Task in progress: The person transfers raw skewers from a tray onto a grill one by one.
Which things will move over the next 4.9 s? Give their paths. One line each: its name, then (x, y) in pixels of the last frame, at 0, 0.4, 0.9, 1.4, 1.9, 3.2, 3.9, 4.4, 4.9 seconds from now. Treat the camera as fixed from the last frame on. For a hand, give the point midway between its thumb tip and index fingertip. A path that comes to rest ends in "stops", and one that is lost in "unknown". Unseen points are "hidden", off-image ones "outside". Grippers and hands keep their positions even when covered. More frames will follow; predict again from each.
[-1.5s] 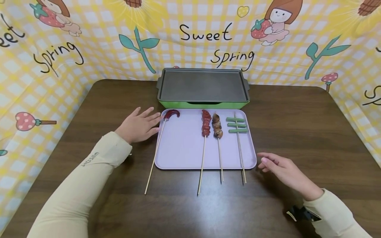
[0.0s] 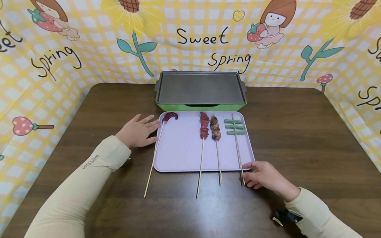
green bean skewer: (236, 134) (235, 133) (236, 133) (235, 131) (235, 128) (234, 107) (234, 97) (234, 92) (230, 90)
right hand: (234, 172) (232, 171) (231, 170) (233, 172) (233, 170) (230, 148) (226, 135) (225, 129) (220, 125)

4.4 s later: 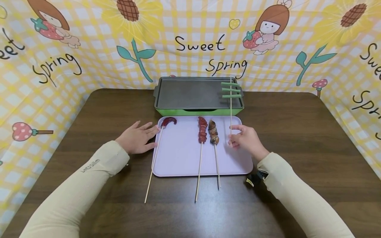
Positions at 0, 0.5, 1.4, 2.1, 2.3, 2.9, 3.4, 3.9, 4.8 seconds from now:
green bean skewer: (231, 97) (228, 95) stops
right hand: (223, 133) (218, 129) (215, 122) (214, 120) (214, 120) (215, 120) (217, 118) (221, 134) (212, 169)

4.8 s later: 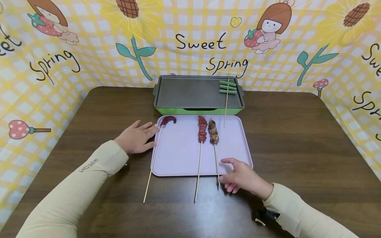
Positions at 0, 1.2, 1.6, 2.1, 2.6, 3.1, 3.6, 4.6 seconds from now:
brown meat skewer: (214, 141) (214, 141) (214, 141) (214, 141) (212, 142) (213, 141) (213, 139) (214, 128)
right hand: (212, 169) (208, 172) (208, 170) (206, 170) (206, 170) (208, 172) (210, 172) (211, 161)

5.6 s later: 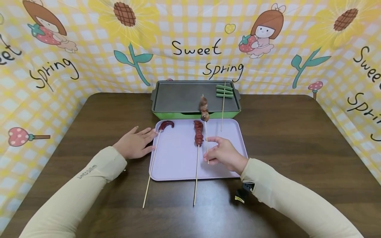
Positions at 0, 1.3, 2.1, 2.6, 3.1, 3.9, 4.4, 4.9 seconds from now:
brown meat skewer: (205, 118) (212, 97) (210, 91) (207, 97) (207, 99) stops
right hand: (199, 147) (201, 121) (197, 113) (194, 118) (193, 121) (192, 121) (193, 122) (196, 121)

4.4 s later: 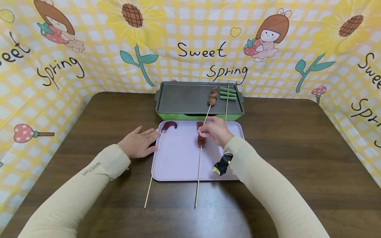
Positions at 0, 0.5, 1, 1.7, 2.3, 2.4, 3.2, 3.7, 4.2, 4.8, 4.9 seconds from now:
right hand: (196, 123) (200, 122) (200, 150) (195, 179) (187, 183) (187, 183) (188, 179) stops

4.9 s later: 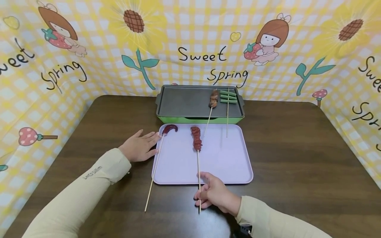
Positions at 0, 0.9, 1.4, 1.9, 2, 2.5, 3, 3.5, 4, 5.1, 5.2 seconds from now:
red meat skewer: (197, 146) (192, 147) (193, 144) (197, 135) (198, 133) (200, 125) (191, 119) (196, 111) (195, 103) (194, 99) (194, 98)
right hand: (190, 183) (190, 187) (193, 185) (194, 175) (195, 173) (196, 165) (190, 158) (186, 148) (184, 136) (181, 130) (181, 130)

